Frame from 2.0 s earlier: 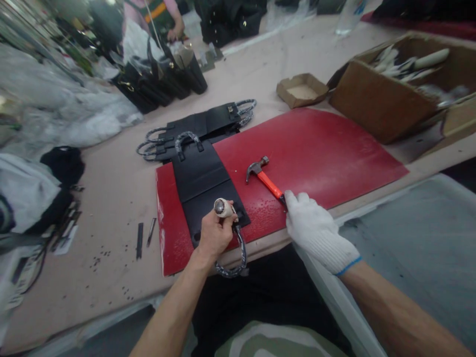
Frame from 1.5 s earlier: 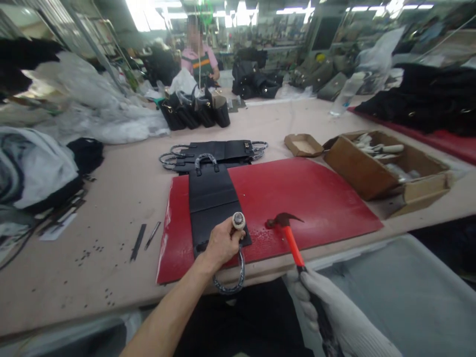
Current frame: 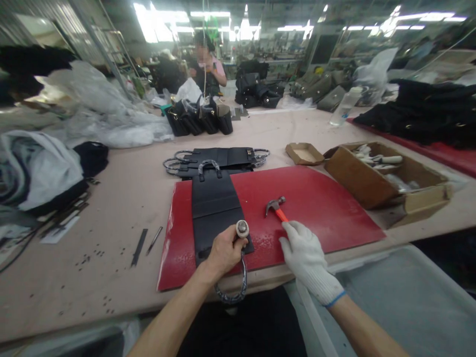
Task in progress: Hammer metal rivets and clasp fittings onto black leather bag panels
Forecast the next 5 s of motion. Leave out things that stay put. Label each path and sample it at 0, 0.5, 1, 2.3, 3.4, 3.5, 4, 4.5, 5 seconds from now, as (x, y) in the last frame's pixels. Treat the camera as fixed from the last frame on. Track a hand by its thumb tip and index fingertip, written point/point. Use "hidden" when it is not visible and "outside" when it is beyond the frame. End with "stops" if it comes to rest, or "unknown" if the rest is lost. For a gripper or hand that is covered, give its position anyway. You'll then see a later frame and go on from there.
white-handled punch tool: (242, 231) (191, 215) (97, 259) stops
left hand: (241, 240)/(242, 240) (202, 213)/(200, 216) (109, 261)/(91, 275) (207, 258)/(212, 261) (200, 266)/(210, 264) (201, 266)/(211, 263) (205, 262)/(211, 262) (143, 243)/(138, 244) (137, 244)/(132, 248)
right hand: (284, 236)/(282, 225) (245, 251)/(243, 235) (246, 249)/(243, 234) (248, 242)/(235, 244) (235, 254)/(231, 245) (234, 251)/(231, 241) (235, 262)/(228, 241) stops

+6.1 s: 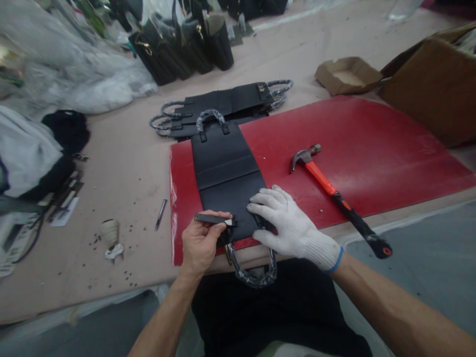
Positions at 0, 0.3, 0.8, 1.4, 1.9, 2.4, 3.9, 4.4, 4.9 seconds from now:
claw hammer with orange and black handle: (329, 188) (329, 188) (329, 188) (329, 188) (329, 188) (329, 188) (315, 268) (328, 244) (313, 195)
flat dark steel chisel: (213, 219) (211, 218) (208, 217) (216, 218) (218, 220) (228, 222) (235, 220) (236, 224) (234, 224)
left hand: (225, 221)/(219, 216) (221, 219)/(214, 214) (217, 219)/(210, 213) (226, 220)/(223, 215) (227, 223)/(225, 217) (232, 223)/(236, 219) (237, 224)/(242, 221) stops
right hand: (257, 231)/(248, 211) (258, 230)/(248, 211) (258, 230)/(248, 210) (257, 230)/(248, 211) (258, 230)/(249, 210) (259, 230)/(249, 211) (324, 261)/(329, 267) (324, 243)/(329, 250) (278, 214)/(277, 195)

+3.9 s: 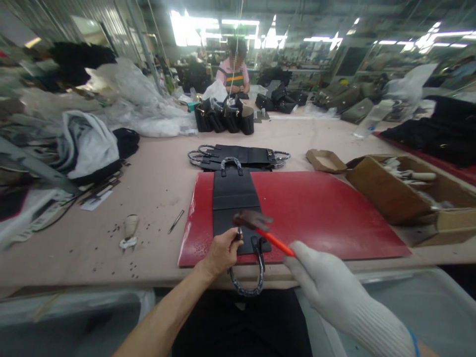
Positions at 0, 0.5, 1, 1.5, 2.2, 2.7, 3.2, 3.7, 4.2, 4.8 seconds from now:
claw hammer with orange and black handle: (286, 250) (297, 251) (294, 229) (294, 229) (294, 229) (294, 229) (294, 229) (295, 234) (311, 220) (300, 247)
right hand: (292, 250)/(295, 260) (295, 252)/(299, 262) (269, 239)/(270, 225) (251, 247)/(250, 227) (250, 247)/(250, 226) (251, 246)/(250, 226) (251, 247)/(250, 227) (298, 243)/(300, 234) (309, 228)/(300, 229) (308, 248)/(302, 252)

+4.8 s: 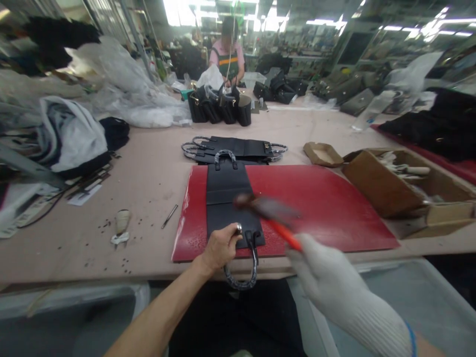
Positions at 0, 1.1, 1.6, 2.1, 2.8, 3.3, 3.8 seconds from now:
claw hammer with orange and black handle: (295, 244) (287, 222) stops
flat dark steel chisel: (239, 229) (176, 203) (155, 211) (154, 215) (152, 220) stops
thin round metal punch: (170, 216) (170, 216) (170, 216) (172, 207) (227, 223) (227, 224) (232, 226)
left hand: (237, 235)/(242, 232) (182, 205)/(178, 203) (160, 212)/(158, 211) (179, 202)/(172, 206) (229, 223)/(228, 223) (229, 224)/(230, 224) (233, 227)/(237, 230)
right hand: (302, 246)/(296, 249) (244, 244)/(245, 222) (247, 240)/(246, 221) (246, 242)/(245, 222) (244, 242)/(244, 222) unknown

